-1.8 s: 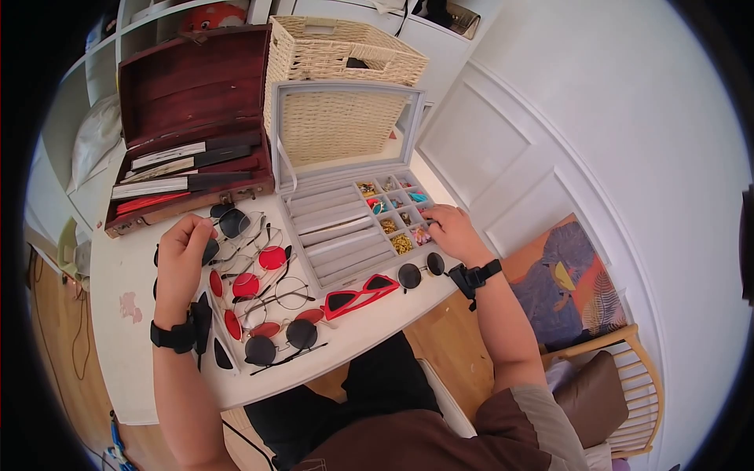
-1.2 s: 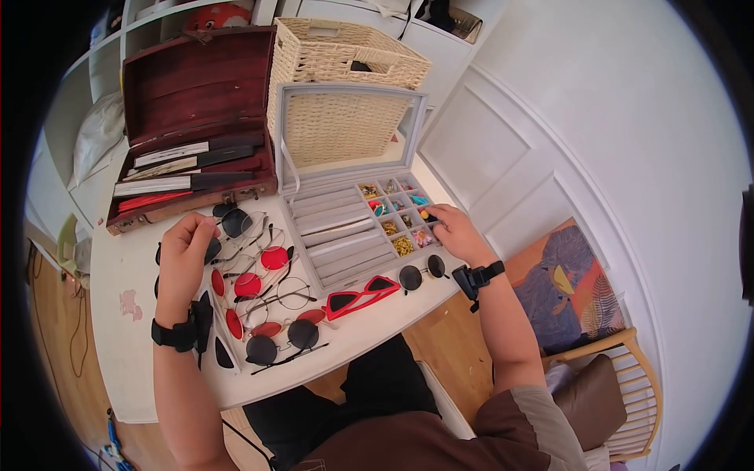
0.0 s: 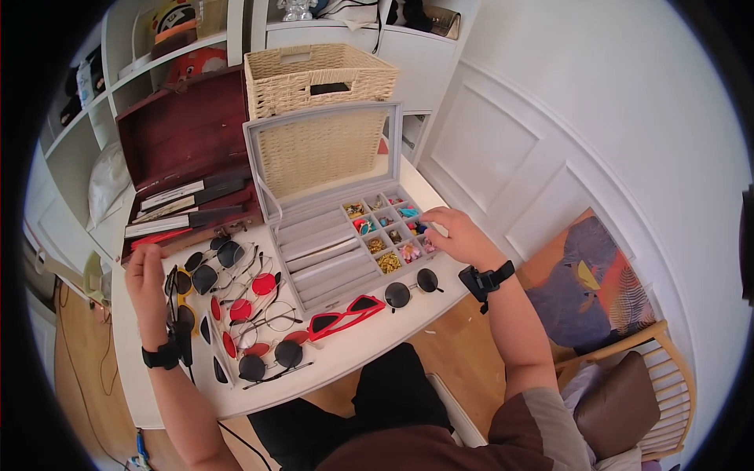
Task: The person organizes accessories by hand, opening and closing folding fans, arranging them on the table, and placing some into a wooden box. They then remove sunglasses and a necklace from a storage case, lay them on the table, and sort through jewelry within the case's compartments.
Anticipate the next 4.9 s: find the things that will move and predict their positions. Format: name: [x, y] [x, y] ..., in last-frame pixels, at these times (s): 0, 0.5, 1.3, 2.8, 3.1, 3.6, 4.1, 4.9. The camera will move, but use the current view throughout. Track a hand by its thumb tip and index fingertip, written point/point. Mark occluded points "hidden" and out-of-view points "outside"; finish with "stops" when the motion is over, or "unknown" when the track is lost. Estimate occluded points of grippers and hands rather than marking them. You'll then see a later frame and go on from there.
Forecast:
left hand: [151, 247]/[161, 258] [101, 288]/[111, 297] [134, 325]/[114, 323] [135, 317]/[113, 319] unknown
right hand: [428, 231]/[423, 217] [410, 178]/[403, 175] [399, 199]/[389, 197] stops

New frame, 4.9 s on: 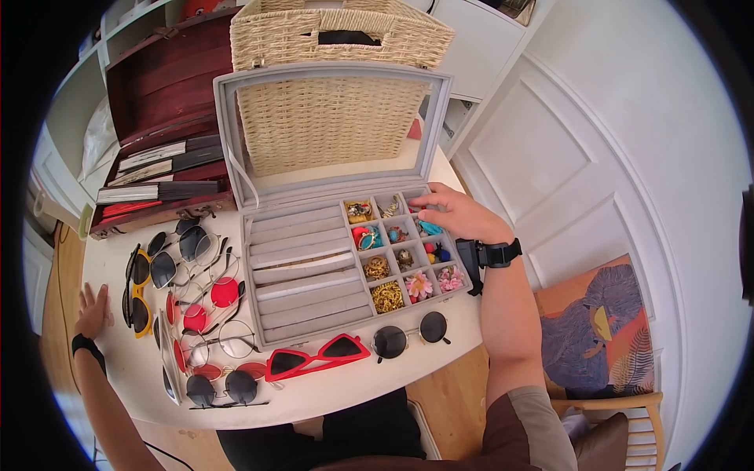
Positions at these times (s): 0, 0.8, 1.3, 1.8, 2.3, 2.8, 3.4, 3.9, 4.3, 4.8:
red bead drop earring: [416, 211] [418, 209] [417, 208] [417, 209] [417, 210] [421, 208] [425, 195] [426, 190] stops
right hand: [420, 215]/[414, 205] [423, 219]/[422, 209] [423, 217]/[417, 206] [423, 209]/[416, 211] [425, 212]/[423, 209] [427, 212]/[424, 209] [426, 193]/[426, 190] [429, 186]/[428, 183] stops

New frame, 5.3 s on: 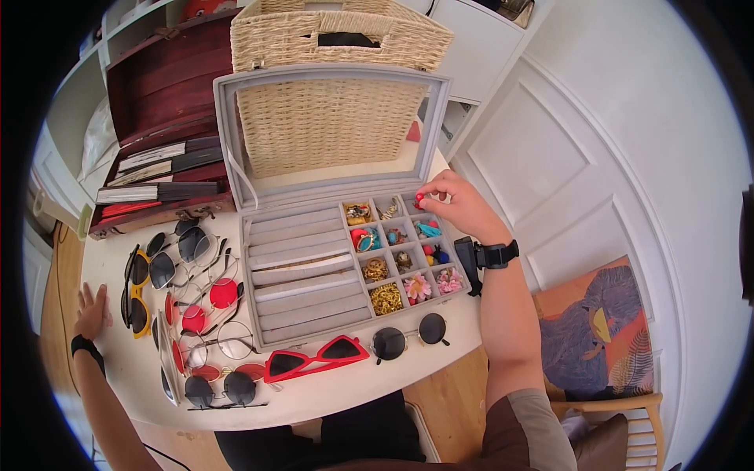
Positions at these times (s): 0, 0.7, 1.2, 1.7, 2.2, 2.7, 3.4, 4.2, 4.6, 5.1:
right hand: [423, 204]/[420, 195] [425, 198]/[421, 196] [423, 201]/[412, 197] [426, 194]/[418, 193] [421, 206]/[426, 217] [409, 236]/[406, 231] [407, 241]/[395, 235] [409, 239]/[400, 237] [409, 230]/[401, 229] [411, 225]/[402, 224]

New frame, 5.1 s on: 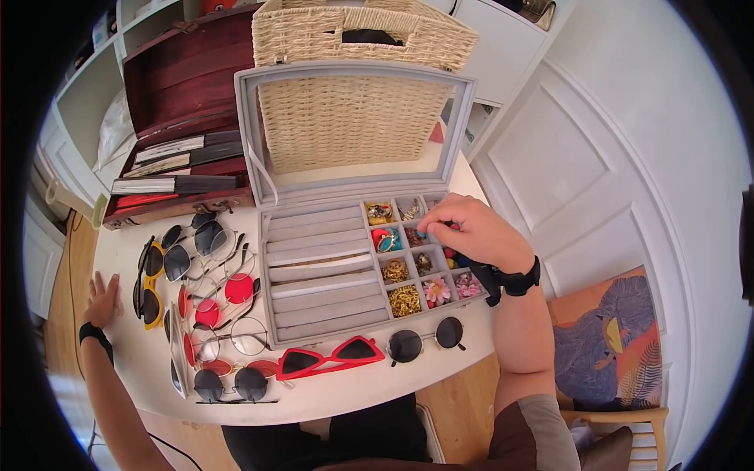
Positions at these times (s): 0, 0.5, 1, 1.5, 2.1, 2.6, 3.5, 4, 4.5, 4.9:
right hand: [434, 228]/[424, 226] [429, 233]/[424, 231] [415, 248]/[394, 241] [407, 246]/[378, 237] [403, 252]/[388, 246] [401, 253]/[390, 247] [407, 239]/[395, 238] [429, 248]/[424, 253] [428, 266]/[433, 254] [428, 268]/[427, 256]

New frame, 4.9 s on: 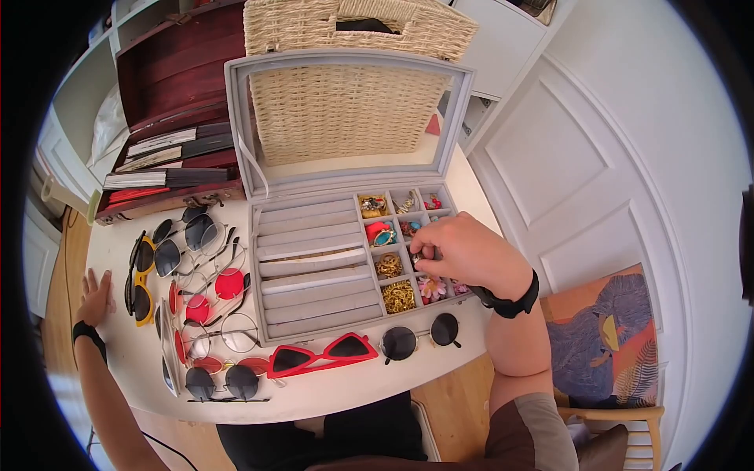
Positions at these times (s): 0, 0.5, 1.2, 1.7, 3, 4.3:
bronze metal earring: [419, 256] [426, 241] [430, 244] [418, 254] stops
right hand: [423, 263]/[422, 251] [432, 247]/[427, 234] [428, 255]/[433, 242] [426, 255]/[432, 246] [440, 216]/[455, 233] [442, 204]/[453, 213]

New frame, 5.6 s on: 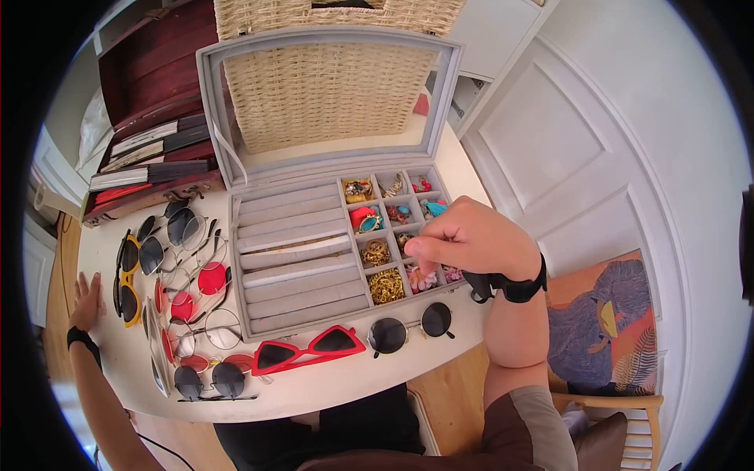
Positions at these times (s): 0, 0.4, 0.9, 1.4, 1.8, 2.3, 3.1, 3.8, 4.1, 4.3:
right hand: [412, 250]/[426, 267] [398, 285]/[404, 285] [440, 187]/[441, 209] [437, 169]/[435, 183] [427, 179]/[421, 186] [412, 196]/[407, 193] [396, 204]/[395, 199] [406, 192]/[409, 190] [398, 199]/[405, 197] [405, 191]/[408, 192]

